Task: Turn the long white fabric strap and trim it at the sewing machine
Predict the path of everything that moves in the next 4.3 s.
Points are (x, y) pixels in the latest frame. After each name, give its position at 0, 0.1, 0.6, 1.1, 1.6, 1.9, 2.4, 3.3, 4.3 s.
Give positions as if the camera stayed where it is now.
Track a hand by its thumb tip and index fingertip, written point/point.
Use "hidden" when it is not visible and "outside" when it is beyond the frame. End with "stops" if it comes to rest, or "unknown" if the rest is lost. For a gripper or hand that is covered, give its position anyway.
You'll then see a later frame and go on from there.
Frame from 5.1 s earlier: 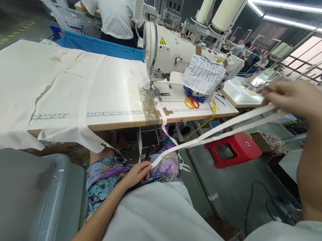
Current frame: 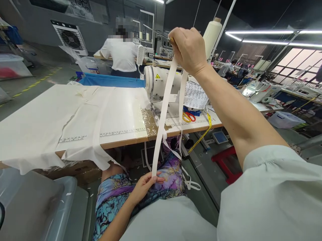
long white fabric strap: (166, 107) (165, 108) (158, 120) (159, 132) (171, 145) (166, 168) (163, 161) (157, 160) (140, 165)
red and yellow scissors: (188, 116) (188, 116) (188, 116) (188, 116) (188, 116) (188, 116) (184, 113) (169, 181) (179, 148)
wooden-handled awl: (172, 42) (171, 41) (157, 78) (159, 102) (183, 120) (176, 117) (165, 112) stops
left hand: (158, 176)/(162, 172) (158, 176)/(162, 172) (156, 164)/(161, 159) (154, 159)/(160, 158) (154, 166)/(156, 173) (159, 172)/(159, 181) (155, 163)/(155, 173) (151, 162)/(150, 171) (146, 162)/(147, 168)
right hand: (170, 35)/(165, 45) (173, 38)/(166, 45) (155, 76)/(155, 80) (159, 101)/(159, 102) (181, 122)/(187, 124) (183, 115)/(184, 117) (183, 112)/(184, 113) (163, 182)/(167, 189) (173, 147)/(173, 145)

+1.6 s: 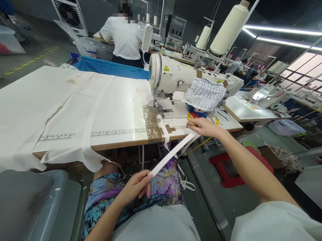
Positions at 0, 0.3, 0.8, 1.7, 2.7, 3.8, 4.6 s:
long white fabric strap: (174, 153) (166, 176) (163, 168) (156, 167) (137, 172) (118, 137) (133, 136)
red and yellow scissors: (191, 116) (191, 116) (189, 115) (168, 190) (181, 155) (187, 116) (187, 115)
wooden-handled awl: (190, 124) (182, 120) (170, 113) stops
left hand: (153, 175)/(155, 181) (158, 182)/(157, 191) (154, 170)/(153, 180) (149, 169)/(148, 179) (144, 171)/(145, 175) (142, 101)/(140, 106) (155, 121)/(154, 123)
right hand: (188, 126)/(195, 130) (190, 118)/(190, 120) (189, 114)/(190, 114) (163, 197)/(166, 201) (176, 154)/(176, 152) (187, 115)/(189, 116) (188, 114)/(188, 115)

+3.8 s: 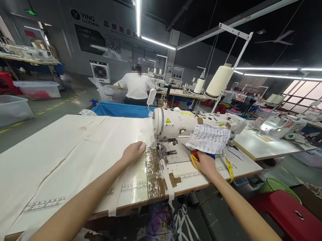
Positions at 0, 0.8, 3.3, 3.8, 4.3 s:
long white fabric strap: (116, 195) (132, 197) hidden outside (160, 240)
white strap offcut: (170, 193) (170, 193) (170, 193) (166, 211) outside
left hand: (146, 146)/(144, 150) (159, 172)/(157, 175) unknown
right hand: (194, 157)/(196, 157) (195, 156)/(195, 157) (195, 206)/(183, 196) (174, 231)/(174, 237) outside

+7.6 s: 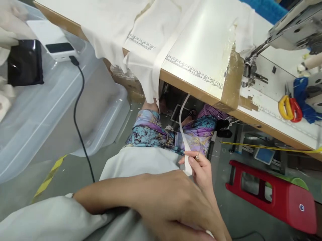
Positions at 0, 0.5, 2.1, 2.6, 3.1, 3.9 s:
long white fabric strap: (187, 157) (175, 194) (261, 181) (265, 171) (226, 161) (211, 127)
wooden-handled awl: (198, 158) (243, 217) hidden hidden hidden (247, 136)
left hand: outside (210, 170)/(201, 179) (189, 147)/(188, 149) (188, 142)/(188, 141) (183, 139)/(187, 136) (184, 136)/(187, 134)
right hand: (190, 156)/(185, 155) (221, 207)/(213, 205) unknown

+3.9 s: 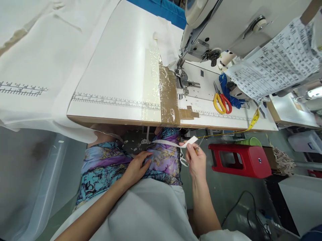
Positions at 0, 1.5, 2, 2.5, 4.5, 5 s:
long white fabric strap: (170, 143) (214, 136) (223, 133) outside (276, 91) (206, 189)
left hand: (150, 159)/(154, 155) (151, 157)/(149, 155) (149, 156)/(148, 156) (143, 219)/(149, 218) (149, 159)/(148, 161) (152, 182)/(160, 175)
right hand: (188, 144)/(187, 147) outside unknown

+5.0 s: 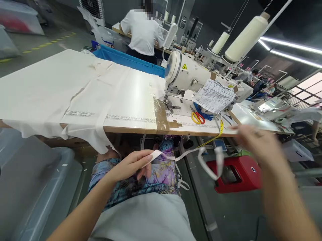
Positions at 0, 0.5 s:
long white fabric strap: (184, 155) (189, 131)
left hand: (153, 156)/(158, 160) (165, 139)/(170, 150)
right hand: (236, 128)/(231, 130) (217, 110)/(203, 110)

